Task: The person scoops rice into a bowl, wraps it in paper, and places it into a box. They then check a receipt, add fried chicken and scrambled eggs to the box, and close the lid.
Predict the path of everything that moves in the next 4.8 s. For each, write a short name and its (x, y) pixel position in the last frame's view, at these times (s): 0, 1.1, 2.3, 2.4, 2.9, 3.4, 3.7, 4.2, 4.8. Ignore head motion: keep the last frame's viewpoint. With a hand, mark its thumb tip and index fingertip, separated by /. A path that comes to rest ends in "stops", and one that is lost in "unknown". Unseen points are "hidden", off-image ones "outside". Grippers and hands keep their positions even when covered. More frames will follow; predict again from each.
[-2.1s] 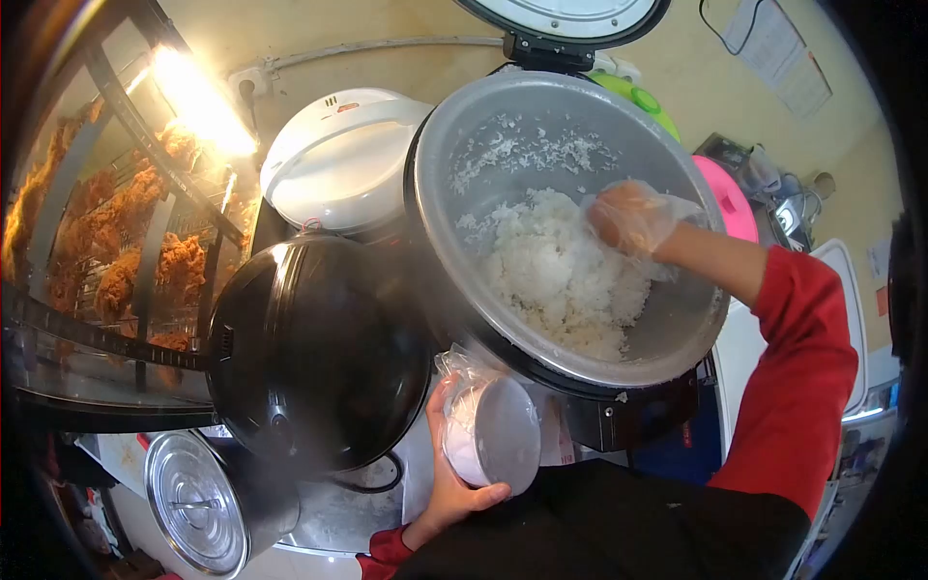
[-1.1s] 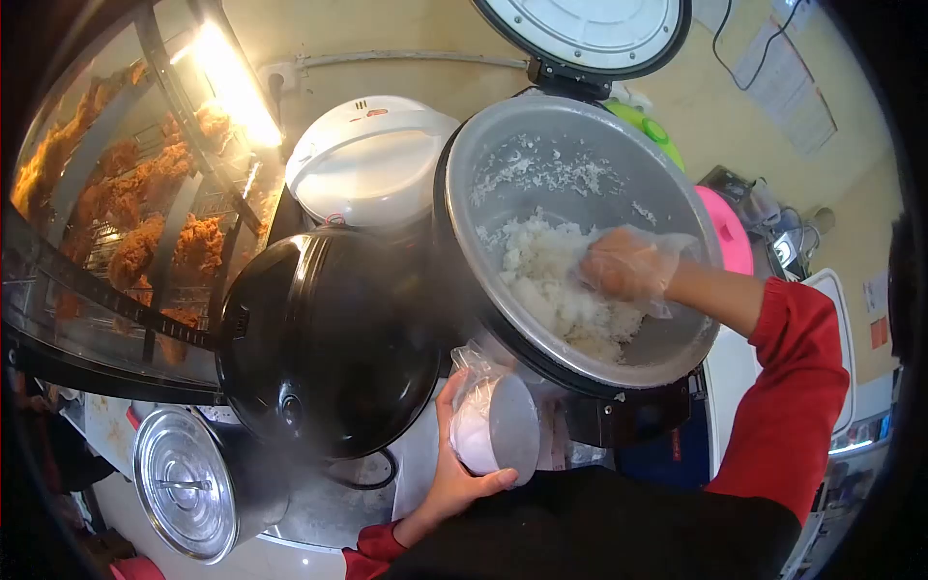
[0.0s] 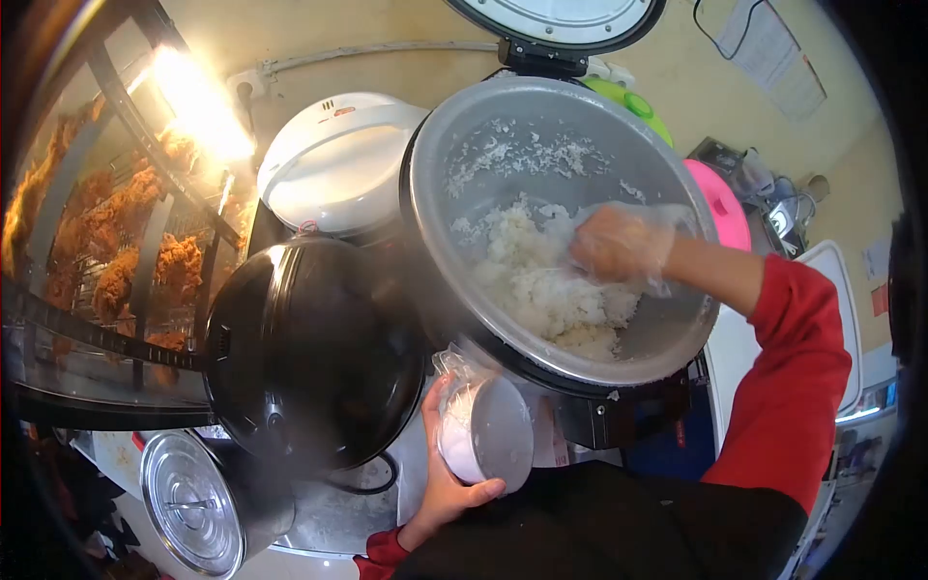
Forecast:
white plastic-lined bowl: (484, 432) (487, 432) (484, 431) (486, 431) (490, 432) (482, 431) (483, 431) (439, 378) (624, 234)
white rice paddle: (563, 270) (635, 224) (592, 220) (589, 222) (569, 200) (503, 239) (488, 268) (589, 198) (692, 213)
portion of white rice: hidden hidden hidden hidden hidden hidden hidden (571, 194) (654, 197)
left hand: (505, 480)/(441, 380) (509, 479)/(442, 377) (507, 482)/(441, 378) (507, 483)/(443, 379) (516, 485)/(443, 379) (507, 485)/(441, 378) (510, 484)/(442, 378) (503, 467)/(336, 363) (540, 166)/(592, 140)
right hand: (592, 269)/(594, 261) (647, 208)/(651, 203) (598, 226)/(601, 225) (598, 230)/(602, 227) (594, 197)/(593, 186) (514, 232)/(511, 239) (497, 276)/(484, 270) (632, 193)/(604, 175) (772, 283)/(751, 206)

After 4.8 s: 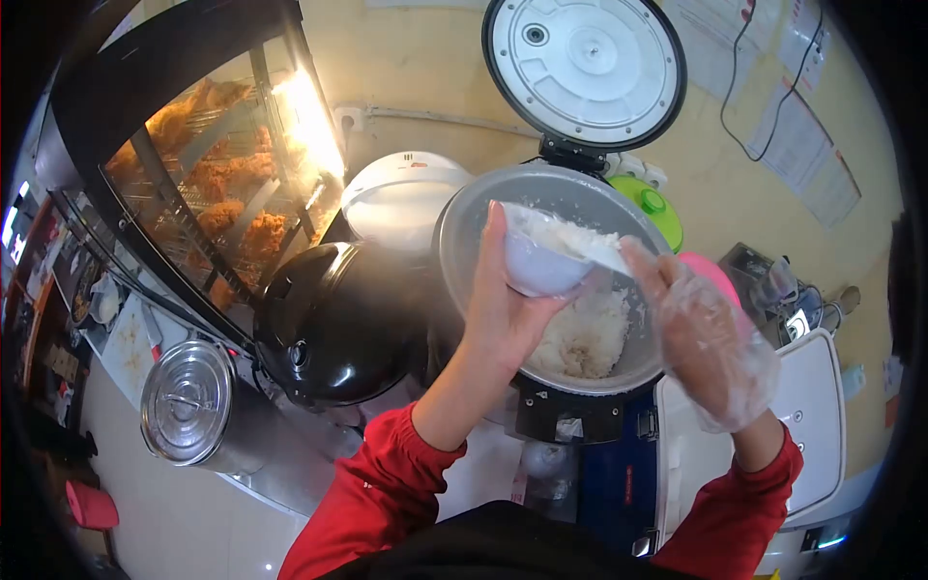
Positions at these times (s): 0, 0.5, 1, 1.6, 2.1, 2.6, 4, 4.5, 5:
white plastic-lined bowl: (545, 258) (425, 227) (406, 240) (454, 225) (553, 253) (529, 229) (560, 257) (553, 274) (573, 269)
white rice paddle: (597, 251) (555, 272) (520, 308) (562, 294) (564, 228) (653, 244) (607, 206) (606, 297) (606, 225)
portion of white rice: (563, 235) (431, 226) (410, 243) (450, 228) (544, 223) (529, 204) (559, 236) (554, 243) (572, 250)
left hand: (486, 207)/(541, 204) (327, 231)/(381, 191) (317, 257)/(362, 217) (368, 231)/(406, 197) (498, 215)/(533, 201) (476, 189)/(518, 178) (501, 242)/(516, 208) (498, 226)/(552, 219) (492, 222)/(570, 215)
right hand: (673, 310)/(649, 249) (569, 261)/(578, 257) (521, 315)/(522, 314) (594, 286)/(580, 279) (634, 309)/(608, 232) (713, 289)/(698, 252) (641, 270)/(635, 209) (694, 385)/(674, 299) (691, 302)/(667, 229)

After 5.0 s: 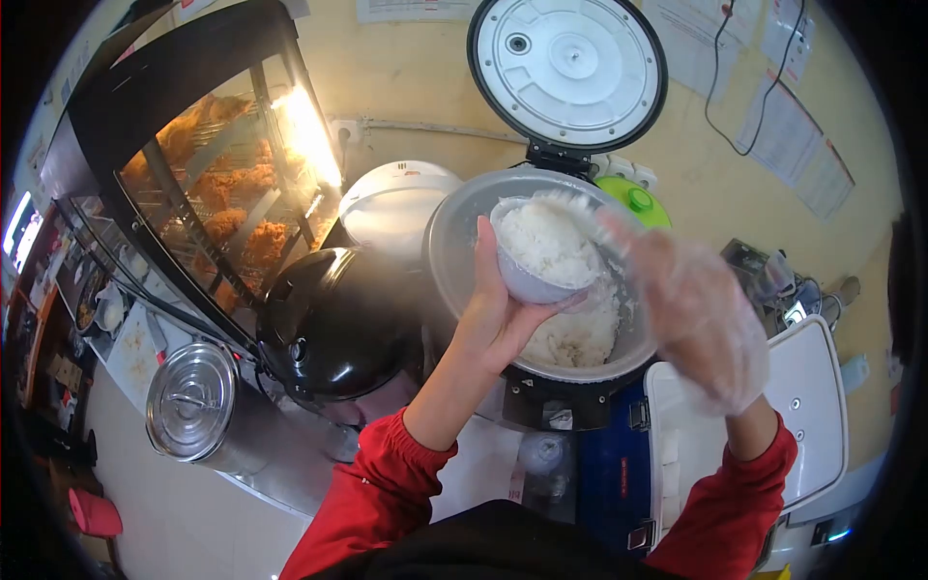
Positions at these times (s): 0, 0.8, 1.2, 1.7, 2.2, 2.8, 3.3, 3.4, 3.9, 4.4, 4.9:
white plastic-lined bowl: (544, 257) (561, 272) (532, 286) (515, 508) (499, 518) (434, 490) (485, 501) (525, 512) (537, 526) stops
white rice paddle: (571, 215) (614, 219) (631, 158) hidden hidden hidden hidden hidden hidden hidden hidden
white wrapping paper sheet: (478, 464) (478, 464) (478, 464) (478, 464) (478, 464) (478, 464) (478, 464) (478, 464) (478, 464) (443, 484) (440, 497)
portion of white rice: (547, 242) (556, 273) (514, 303) outside (457, 555) (417, 553) (381, 548) stops
left hand: (468, 217)/(545, 210) (486, 225)/(568, 221) (440, 237)/(541, 224) (448, 551)/(465, 445) (429, 529)/(414, 485) (423, 528)/(397, 478) (431, 536)/(396, 479) (427, 542)/(397, 485) (402, 548)/(410, 541) (406, 541)/(408, 536) (413, 536)/(409, 526)
right hand: (660, 283)/(627, 214) (667, 254)/(631, 251) (681, 205)/(650, 189) (581, 484)/(508, 470) (532, 518)/(519, 495) (412, 484)/(417, 473) (499, 476)/(495, 472) (549, 484)/(540, 481) (491, 535)/(501, 514) (467, 555)/(467, 536) (455, 560)/(463, 534)

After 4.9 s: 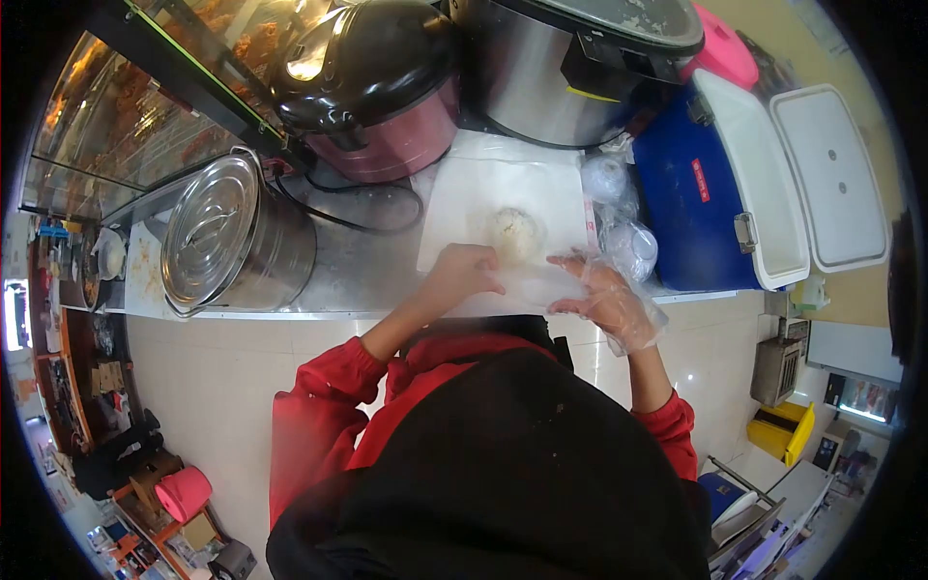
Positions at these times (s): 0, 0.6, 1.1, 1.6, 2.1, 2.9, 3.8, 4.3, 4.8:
white wrapping paper sheet: (508, 255) (506, 235) (501, 217) (495, 219) (501, 199) (485, 213) (504, 230) (509, 222) (508, 220)
left hand: (501, 285)/(493, 274) (440, 227)/(443, 242) (473, 274)/(472, 255) (433, 237)/(436, 230) (469, 161)/(461, 161) (519, 284)/(507, 235) (475, 264)/(483, 233) (479, 235)/(475, 227) (481, 233)/(473, 226)
right hand: (559, 300)/(560, 260) (564, 225)/(566, 231) (520, 273)/(512, 235) (501, 269)/(501, 222) (522, 233)/(525, 191) (525, 216)/(514, 200) (530, 264)/(532, 233) (544, 228)/(546, 221) (547, 239)/(551, 227)

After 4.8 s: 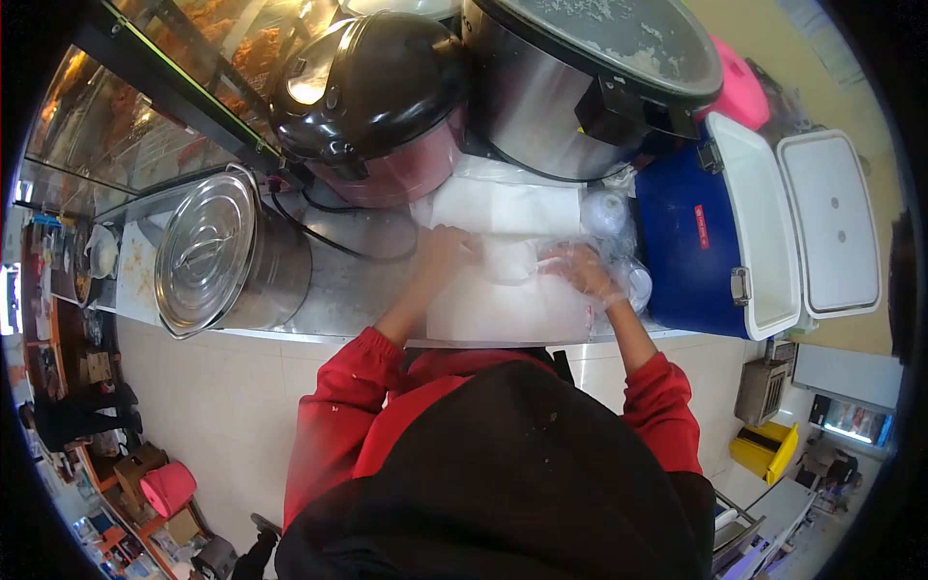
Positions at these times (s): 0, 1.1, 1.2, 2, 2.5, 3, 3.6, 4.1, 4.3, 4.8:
white plastic-lined bowl: (632, 284) (632, 284) (632, 284) (632, 284) (632, 284) (632, 284) (615, 272) (623, 271) (622, 273) (633, 275)
white wrapping paper sheet: (508, 261) (509, 265) (508, 265) (509, 244) (711, 241) (776, 249) hidden hidden hidden (380, 287)
left hand: (479, 266)/(472, 258) (477, 285)/(478, 268) (481, 289)/(482, 265) (490, 290)/(492, 257) (729, 264)/(721, 202) (785, 250)/(779, 178) (391, 267)/(354, 254) (398, 263)/(385, 243) (397, 273)/(391, 251) (497, 261)/(510, 232)
right hand: (544, 273)/(548, 259) (534, 280)/(534, 259) (531, 289)/(539, 255) (501, 241)/(517, 233) (690, 270)/(777, 214) (766, 288)/(820, 219) (598, 285)/(631, 259) (602, 284)/(630, 259) (600, 284)/(629, 259) (627, 273)/(648, 257)

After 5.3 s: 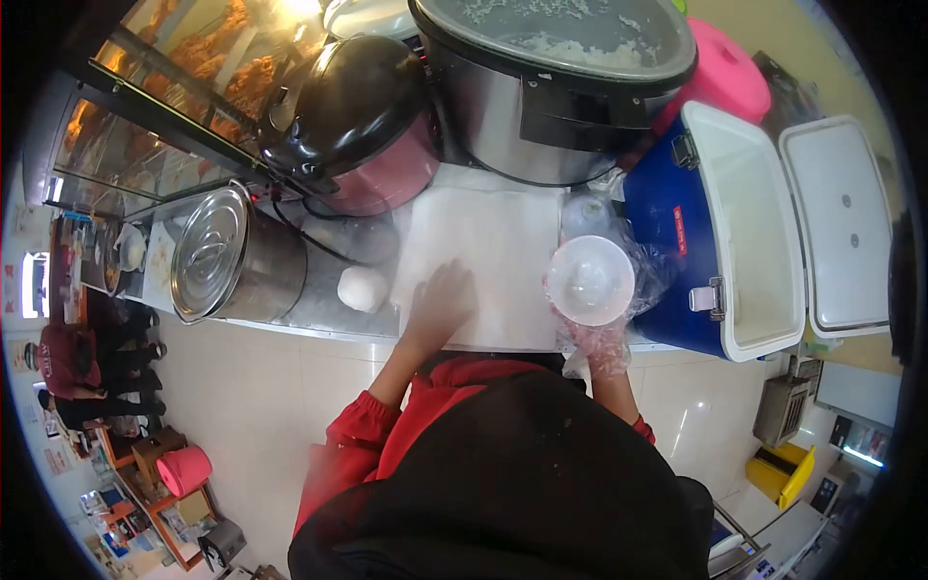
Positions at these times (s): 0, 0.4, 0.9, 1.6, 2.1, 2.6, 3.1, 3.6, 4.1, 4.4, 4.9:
white plastic-lined bowl: (590, 280) (551, 241) (456, 200) (442, 190) (463, 183) (432, 145) outside outside outside outside outside
white rice paddle: hidden hidden (543, 15) (537, 44) (501, 69) (515, 48) outside outside (521, 37) (518, 27) (511, 4)
portion of white rice: hidden hidden hidden hidden hidden (505, 66) outside outside outside outside outside
left hand: (471, 313)/(469, 273) (497, 240)/(507, 224) (405, 190)/(445, 165) (351, 205)/(397, 185) (373, 185)/(407, 171) (371, 141)/(392, 124) outside outside outside outside outside
right hand: (625, 275)/(579, 254) (572, 234)/(549, 208) (749, 206)/(733, 185) (572, 54)/(576, 52) (514, 71)/(517, 73) (523, 47)/(517, 53) outside (706, 12)/outside (540, 30)/(540, 27) (492, 70)/(489, 66) outside/(531, 9)

